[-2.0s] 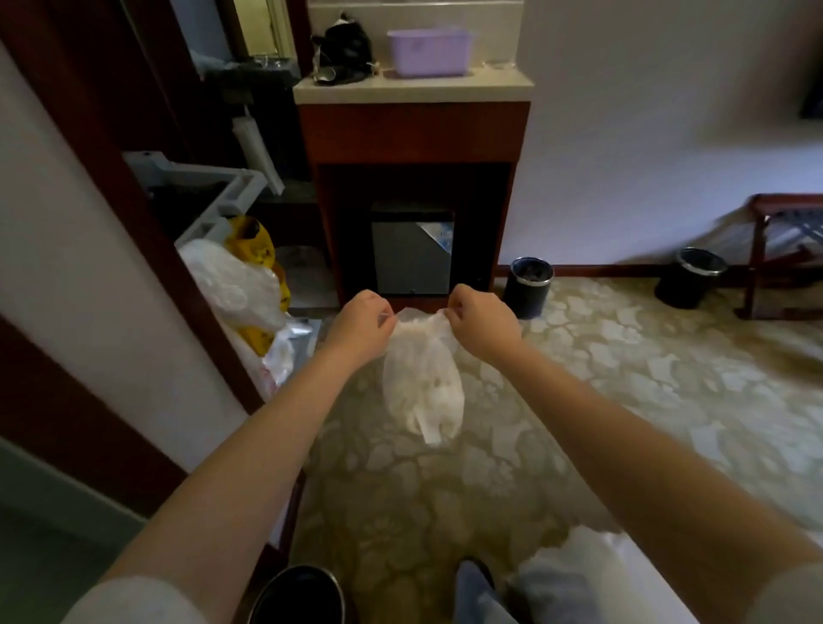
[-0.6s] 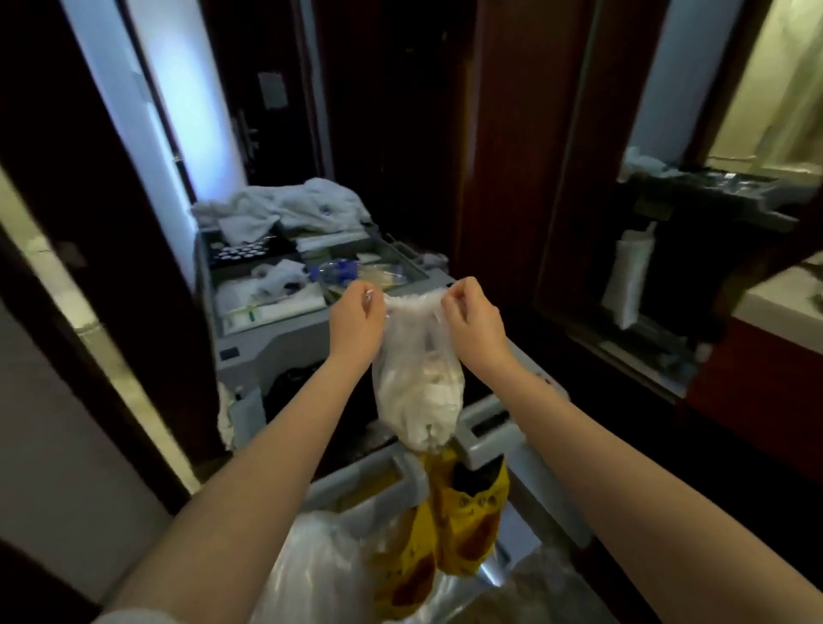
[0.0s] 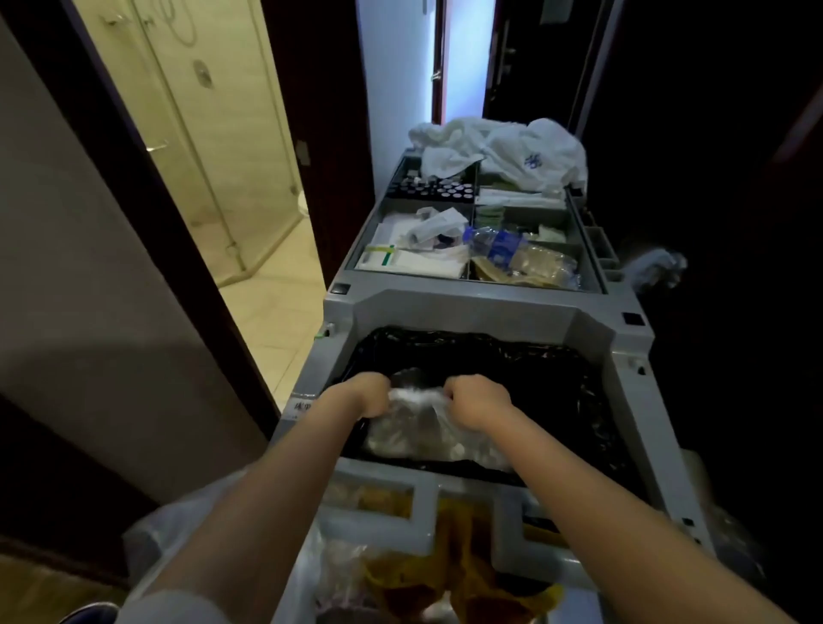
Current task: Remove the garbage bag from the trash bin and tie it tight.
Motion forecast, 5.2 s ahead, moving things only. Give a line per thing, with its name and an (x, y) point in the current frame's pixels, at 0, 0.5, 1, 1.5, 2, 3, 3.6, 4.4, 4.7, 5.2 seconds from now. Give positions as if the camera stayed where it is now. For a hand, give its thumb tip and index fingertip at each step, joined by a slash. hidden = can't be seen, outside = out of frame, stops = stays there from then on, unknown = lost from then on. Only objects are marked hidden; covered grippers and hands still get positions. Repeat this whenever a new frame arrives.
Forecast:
small translucent white garbage bag: (424, 427) (426, 428) (338, 485) (338, 485) hidden hidden hidden hidden hidden hidden
left hand: (384, 393)/(386, 395) (379, 372)/(378, 379) (165, 386)/(172, 372) outside unknown
right hand: (449, 394)/(447, 395) (418, 382)/(415, 376) (236, 374)/(214, 375) outside unknown

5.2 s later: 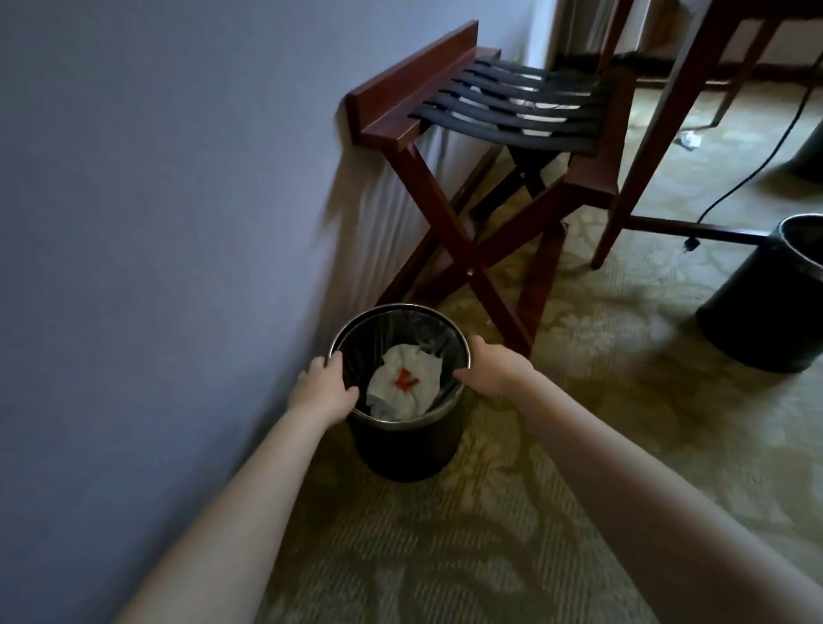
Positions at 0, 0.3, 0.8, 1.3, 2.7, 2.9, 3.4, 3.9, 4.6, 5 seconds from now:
black bin shell with silver rim: (404, 396) (401, 396) (399, 357) (484, 251) (655, 421) stops
left hand: (355, 385)/(337, 351) (344, 387)/(327, 351) (323, 337)/(318, 318) (384, 189)/(385, 168) (605, 374)/(578, 343) (552, 351)/(546, 330) (376, 381)/(374, 379) (394, 410)/(378, 411) (369, 362)/(359, 366) (435, 402)/(432, 393)
right hand: (451, 367)/(467, 341) (455, 373)/(470, 335) (463, 316)/(466, 298) (617, 184)/(619, 159) (704, 384)/(722, 369) (625, 342)/(637, 322) (426, 407)/(425, 373) (435, 372)/(445, 377) (411, 417)/(418, 417) (441, 329)/(440, 342)

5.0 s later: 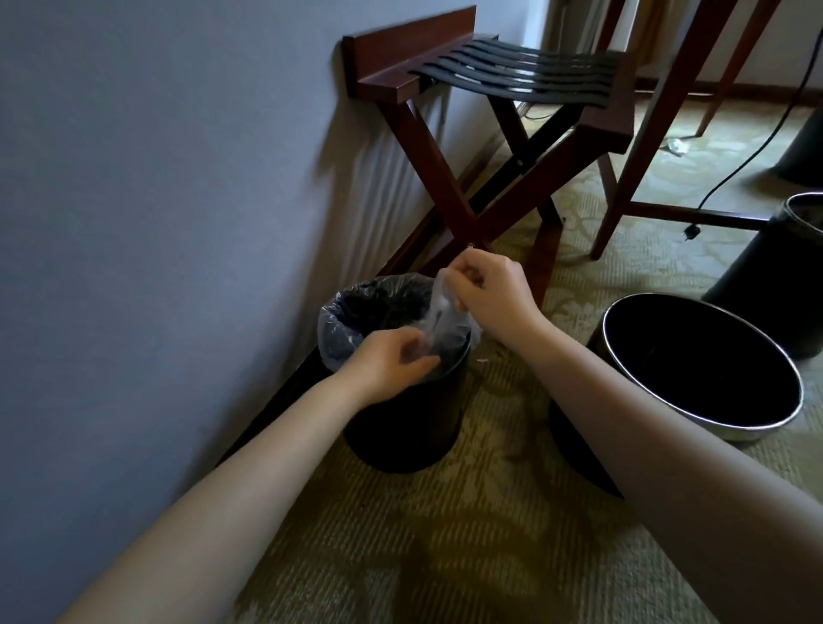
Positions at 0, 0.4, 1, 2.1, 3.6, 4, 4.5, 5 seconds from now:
clear garbage bag with red-stained tissue: (399, 324) (418, 329) (403, 337) (413, 349) (417, 352) (407, 358) (424, 342) (411, 324)
left hand: (438, 360)/(434, 352) (371, 313)/(361, 336) (363, 318)/(304, 292) (354, 288)/(353, 298) (386, 279)/(372, 288) (370, 338)/(353, 320) (360, 251)/(341, 247) (507, 381)/(476, 362)
right hand: (447, 270)/(447, 283) (485, 345)/(504, 361) (443, 285)/(483, 288) (434, 282)/(448, 306) (486, 268)/(489, 270) (434, 294)/(456, 295) (484, 268)/(489, 272) (485, 318)/(492, 318)

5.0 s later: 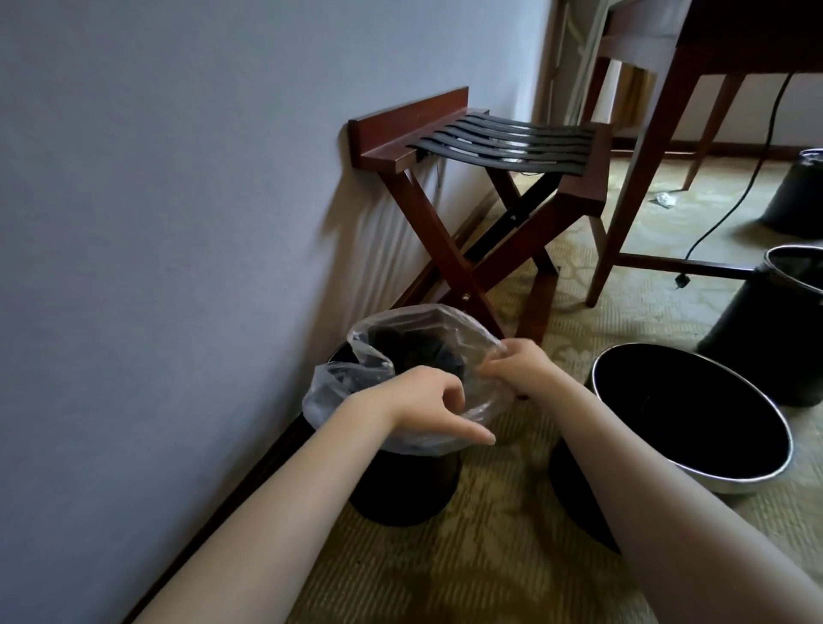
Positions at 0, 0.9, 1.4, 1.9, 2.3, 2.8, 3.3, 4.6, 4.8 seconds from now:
clear garbage bag with red-stained tissue: (406, 373) (394, 371) (387, 382) (383, 381) (382, 367) (403, 375) (409, 376) (402, 395) (388, 395)
left hand: (493, 431)/(465, 412) (374, 373)/(347, 340) (371, 346)/(369, 355) (363, 412)/(332, 338) (353, 317)/(345, 324) (386, 352)/(333, 280) (409, 343)/(402, 349) (364, 366)/(367, 361) (348, 351)/(353, 357)
right hand: (476, 367)/(483, 367) (415, 353)/(436, 354) (408, 345)/(377, 290) (417, 344)/(423, 349) (387, 365)/(401, 328) (391, 337)/(400, 339) (401, 302)/(399, 279) (406, 322)/(420, 334) (415, 386)/(413, 380)

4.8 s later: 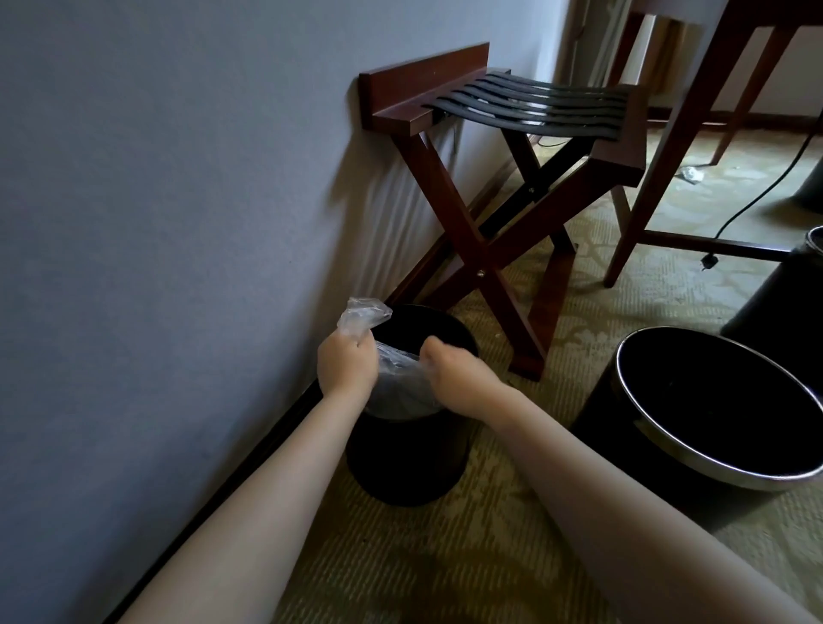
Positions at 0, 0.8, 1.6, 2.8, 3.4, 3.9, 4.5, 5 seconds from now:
clear garbage bag with red-stained tissue: (399, 376) (429, 379) (431, 375) (429, 370) (427, 378) (416, 375) (411, 371) (419, 376)
left hand: (357, 328)/(362, 335) (416, 342)/(409, 357) (442, 352)/(430, 323) (430, 342)/(424, 339) (435, 345)/(425, 347) (414, 334)/(408, 329) (410, 315)/(412, 305) (435, 349)/(431, 304)
right hand: (428, 367)/(426, 360) (423, 339)/(424, 340) (445, 316)/(453, 330) (450, 324)/(452, 332) (448, 343)/(449, 355) (433, 340)/(420, 342) (430, 349)/(439, 363) (443, 347)/(427, 319)

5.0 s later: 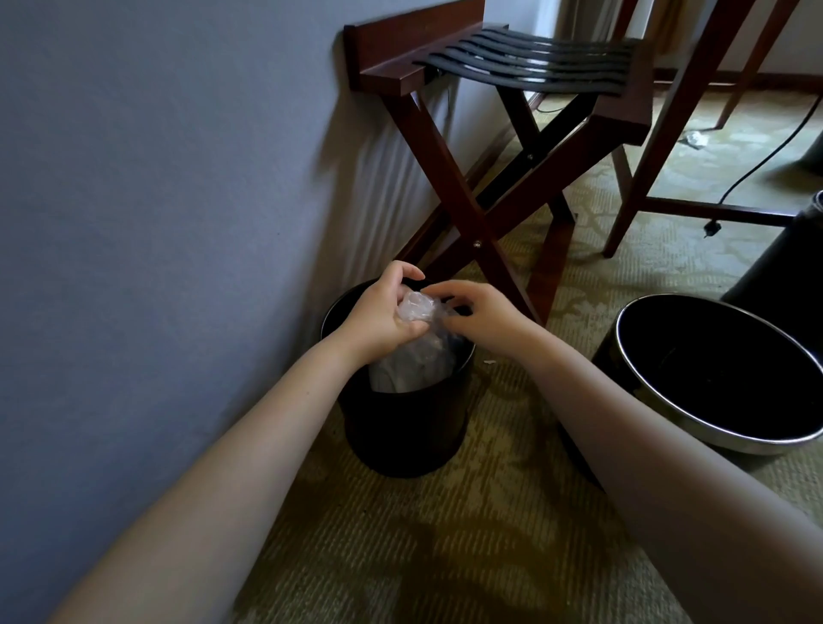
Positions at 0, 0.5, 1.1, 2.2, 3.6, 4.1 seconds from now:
clear garbage bag with red-stained tissue: (414, 349) (411, 352) (410, 343) (417, 349) (397, 314) (293, 296)
left hand: (430, 320)/(425, 274) (394, 311)/(402, 301) (413, 319)/(412, 310) (398, 313)/(393, 311) (395, 287)/(371, 276) (270, 182)/(251, 183)
right hand: (438, 318)/(422, 290) (427, 333)/(433, 336) (425, 327)/(416, 320) (432, 302)/(422, 307) (422, 224)/(413, 235) (320, 203)/(321, 150)

